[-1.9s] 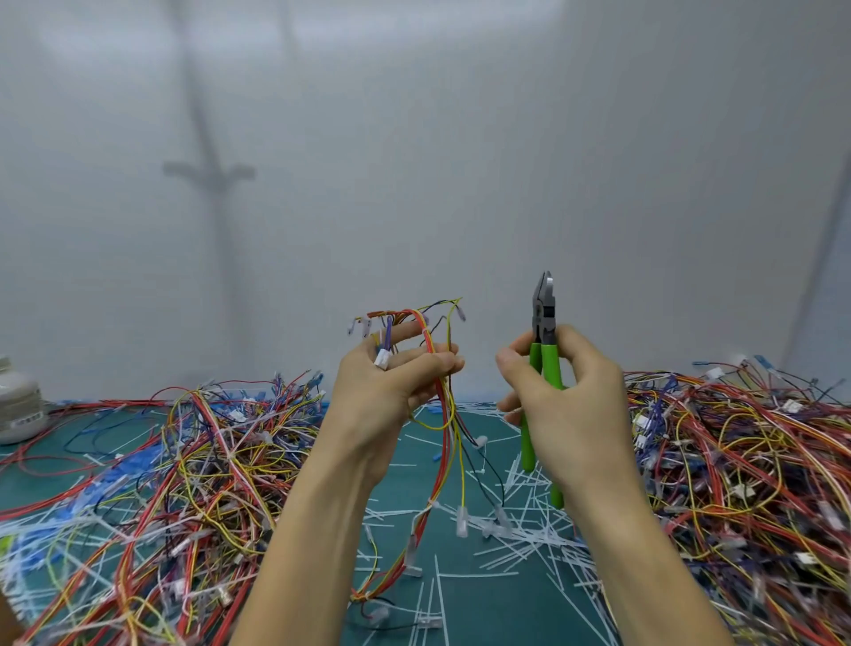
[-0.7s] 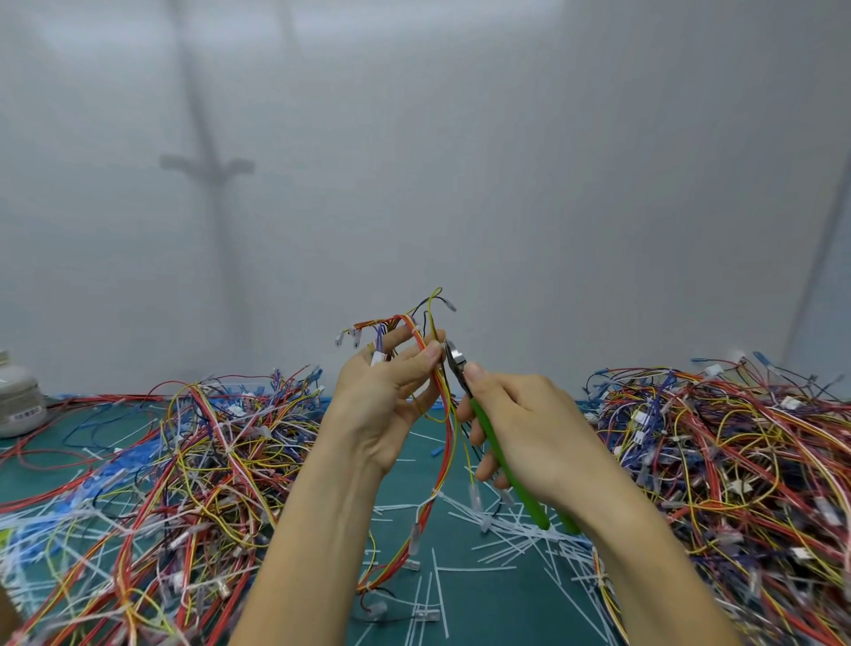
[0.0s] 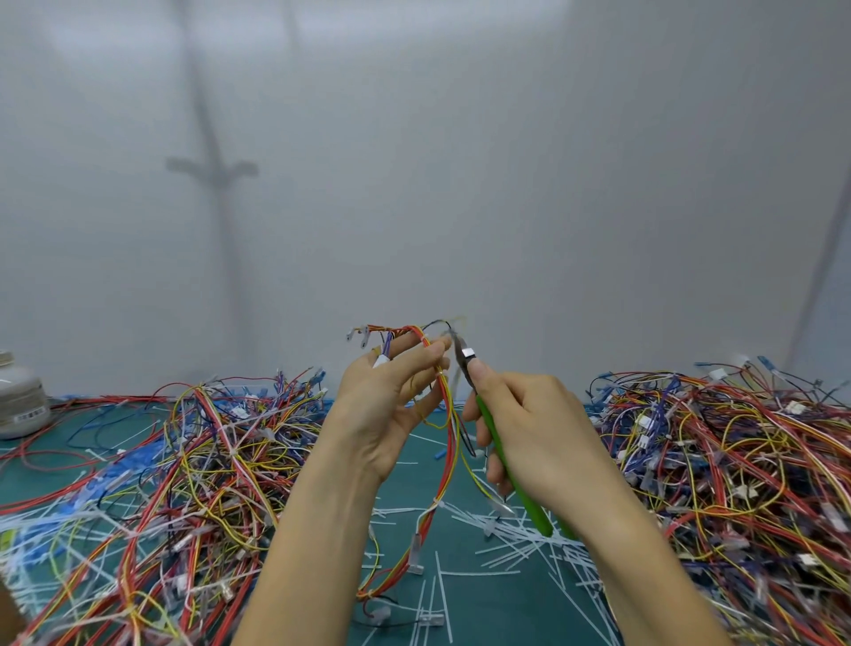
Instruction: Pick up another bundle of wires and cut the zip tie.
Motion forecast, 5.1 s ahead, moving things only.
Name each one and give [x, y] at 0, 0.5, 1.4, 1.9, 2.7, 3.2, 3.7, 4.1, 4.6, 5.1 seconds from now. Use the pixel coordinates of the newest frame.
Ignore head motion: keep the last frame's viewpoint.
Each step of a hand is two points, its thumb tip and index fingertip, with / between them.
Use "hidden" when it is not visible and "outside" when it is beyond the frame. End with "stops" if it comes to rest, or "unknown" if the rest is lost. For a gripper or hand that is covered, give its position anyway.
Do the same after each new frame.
green-handled wire cutters: [484, 408] [512, 382] [549, 359] [551, 361] [558, 360] [535, 363] [531, 369] [561, 360] [464, 381] [468, 369]
multicolored wire bundle: [451, 424] [467, 415] [494, 399] [486, 412] [511, 407] [477, 400] [449, 394] [456, 379] [439, 359] [447, 357]
left hand: [446, 352]/[441, 334] [458, 362]/[451, 320] [445, 330]/[477, 403] [452, 392]/[470, 462] [511, 430]/[520, 418] [490, 385]/[489, 380] [453, 355]/[450, 332] [449, 359]/[437, 317] [440, 350]/[414, 304] [449, 347]/[423, 301]
right hand: [472, 353]/[467, 421] [463, 380]/[476, 386] [505, 344]/[504, 356] [506, 341]/[508, 354] [520, 337]/[517, 358] [487, 348]/[487, 350] [478, 365]/[489, 369] [544, 318]/[531, 336] [463, 371]/[459, 425] [470, 363]/[476, 420]

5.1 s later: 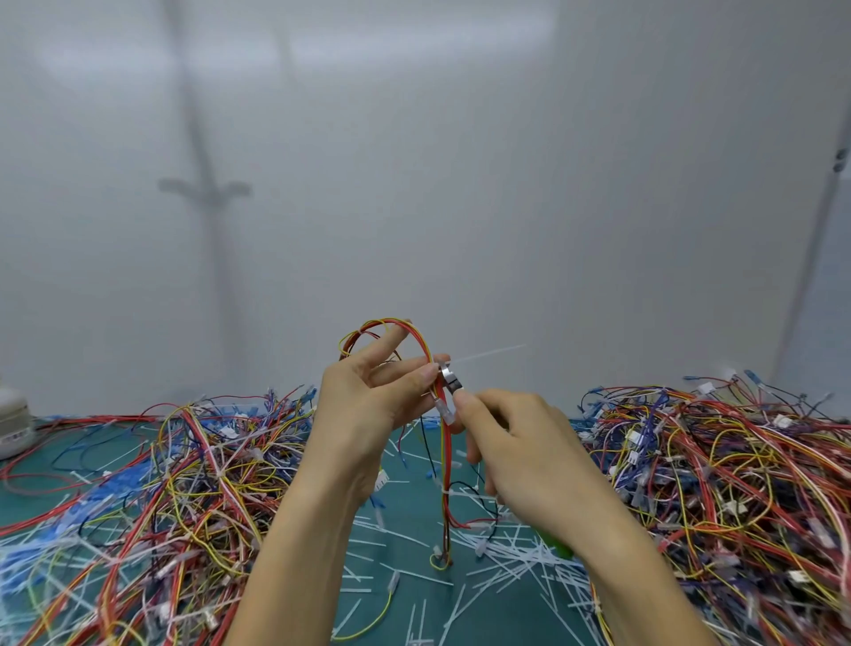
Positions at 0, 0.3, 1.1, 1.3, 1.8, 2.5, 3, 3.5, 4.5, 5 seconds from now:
green-handled wire cutters: [455, 388] [455, 386] [487, 422] [492, 416] [517, 385] [516, 390] [502, 405] [489, 406] [492, 412] [547, 378]
multicolored wire bundle: [435, 376] [435, 376] [423, 373] [413, 371] [441, 367] [428, 356] [407, 341] [408, 336] [412, 340] [398, 346]
left hand: [436, 366]/[411, 320] [436, 369]/[413, 322] [429, 374]/[370, 315] [421, 361]/[373, 327] [462, 418]/[410, 320] [445, 388]/[435, 320] [434, 370]/[373, 312] [435, 364]/[379, 311] [442, 370]/[394, 320] [428, 368]/[393, 320]
right hand: [456, 382]/[463, 439] [453, 381]/[463, 441] [439, 445]/[453, 433] [445, 433]/[453, 416] [463, 385]/[482, 374] [454, 397]/[479, 389] [469, 381]/[470, 411] [466, 394]/[481, 430] [458, 396]/[479, 441] [505, 361]/[504, 376]

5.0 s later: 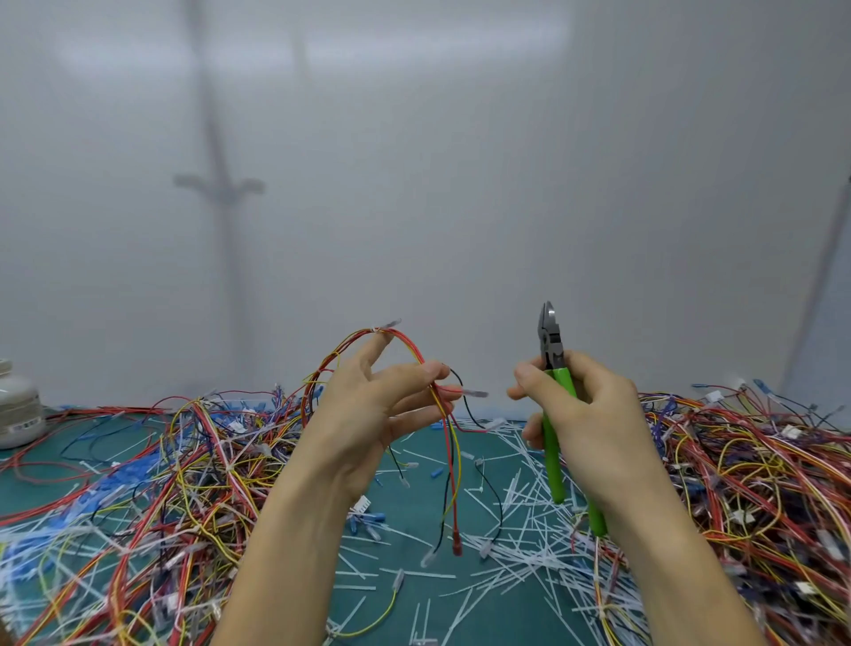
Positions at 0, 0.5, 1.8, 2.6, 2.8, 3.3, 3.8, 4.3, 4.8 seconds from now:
green-handled wire cutters: [560, 382] [537, 391] [523, 580] [529, 548] stops
multicolored wire bundle: [410, 346] [499, 368] [400, 354] [497, 411] [513, 423] [459, 435] [476, 437] [506, 437] [531, 406]
left hand: [440, 369]/[404, 321] [506, 457]/[510, 363] [418, 372]/[443, 363] [475, 433]/[506, 431] [474, 466]/[503, 461] [418, 324]/[445, 371] [457, 375]/[488, 363] [485, 367]/[501, 336] [467, 375]/[475, 384]
right hand: [517, 364]/[516, 379] [490, 377]/[495, 369] [498, 529]/[533, 506] [542, 352]/[479, 383] [521, 365]/[497, 375] [447, 447]/[427, 441] [516, 367]/[515, 379] [496, 392]/[486, 384] [536, 347]/[529, 338]

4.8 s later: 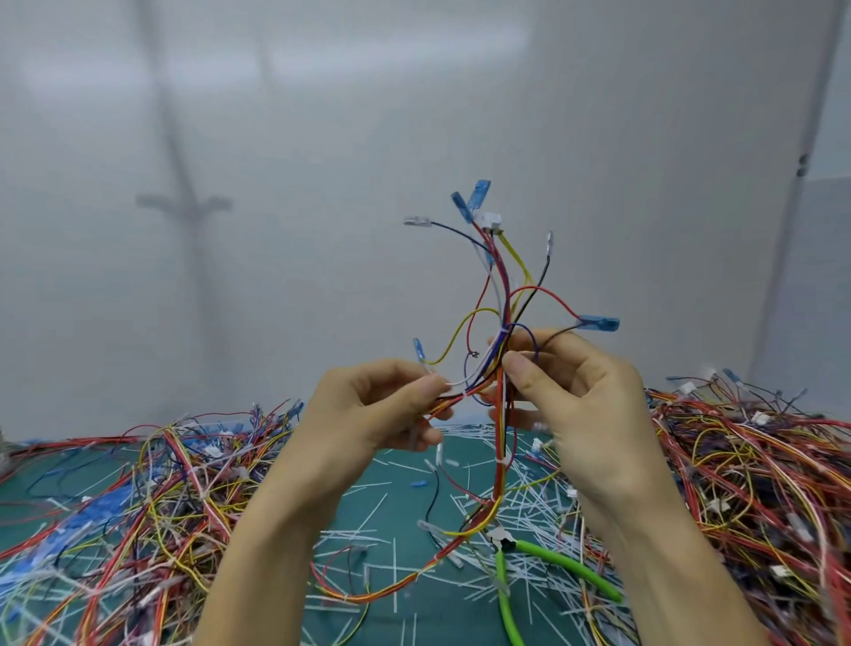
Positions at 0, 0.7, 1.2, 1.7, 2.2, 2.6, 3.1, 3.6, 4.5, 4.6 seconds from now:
multicolored wire bundle: [501, 413] [505, 401] [500, 409] [462, 404] [461, 403] [482, 407] [458, 404] [452, 390] [442, 353] [446, 351]
left hand: [437, 387]/[446, 393] [383, 352]/[406, 348] [494, 456]/[499, 435] [460, 383]/[459, 362] [429, 351]/[429, 335] [485, 448]/[469, 400] [472, 396]/[461, 348] [433, 375]/[416, 332] [480, 410]/[415, 305] [481, 416]/[425, 307]
right hand: [504, 354]/[495, 345] [519, 342]/[511, 335] [515, 343]/[508, 339] [475, 366]/[465, 342] [448, 407]/[441, 394] [477, 369]/[474, 354] [489, 367]/[475, 352] [448, 419]/[434, 410] [456, 390]/[447, 365] [456, 393]/[447, 371]

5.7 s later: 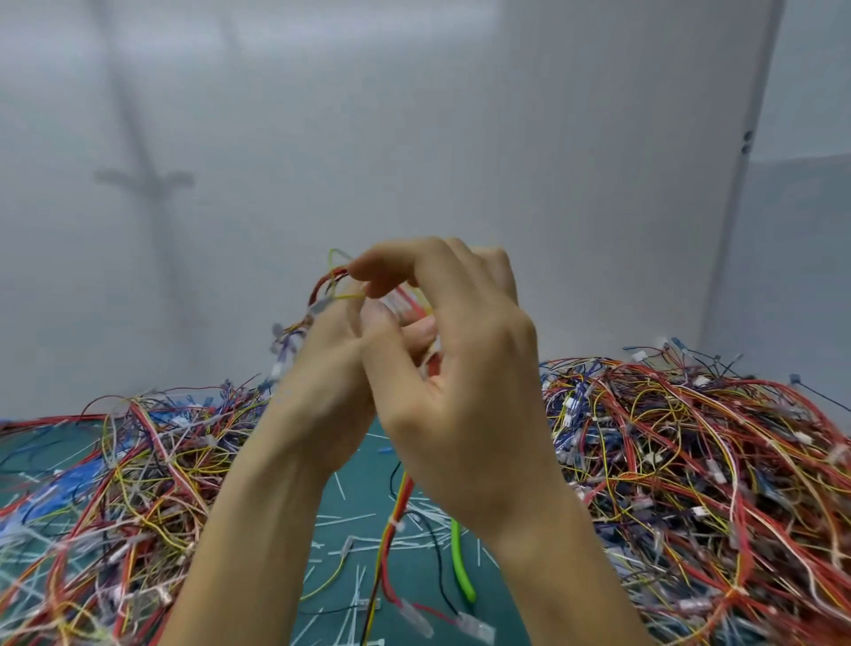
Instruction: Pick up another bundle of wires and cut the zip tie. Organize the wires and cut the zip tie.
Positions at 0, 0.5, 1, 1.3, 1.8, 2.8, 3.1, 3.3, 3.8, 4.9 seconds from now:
multicolored wire bundle: hidden hidden hidden hidden hidden [349, 400] [392, 403] [402, 412] [479, 397] [384, 368]
right hand: [378, 305]/[356, 272] [379, 320]/[356, 317] [397, 334]/[376, 333] [390, 359]/[373, 353] [379, 373]/[368, 373] [394, 332]/[379, 337] [419, 343]/[418, 342] [454, 318]/[448, 313] [505, 296]/[491, 289] [360, 409]/[352, 415]

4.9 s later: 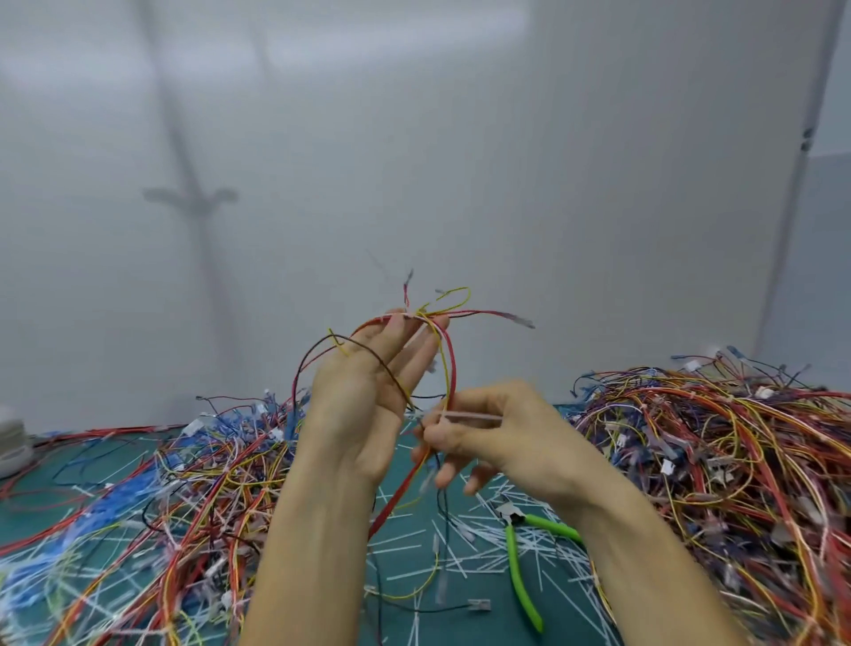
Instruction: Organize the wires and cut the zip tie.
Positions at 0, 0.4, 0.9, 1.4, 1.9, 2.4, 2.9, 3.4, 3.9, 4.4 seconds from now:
multicolored wire bundle: [449, 386] [514, 331] [432, 416] [432, 419] [476, 403] [496, 389] [496, 387] [461, 394] stops
left hand: [406, 321]/[413, 317] [398, 344]/[427, 320] [404, 353]/[411, 352] [435, 380]/[461, 373] [477, 407]/[466, 388] [391, 319]/[405, 327] [367, 300]/[392, 317] [470, 345]/[464, 336] [434, 337]/[443, 332] [443, 349]/[453, 328]
right hand: [427, 429]/[418, 435] [510, 343]/[492, 341] [478, 490]/[480, 387] [470, 354]/[468, 326] [487, 354]/[475, 349] [509, 343]/[486, 343] [502, 343]/[485, 345] [489, 363]/[441, 345] [496, 354]/[466, 346] [442, 406]/[441, 404]

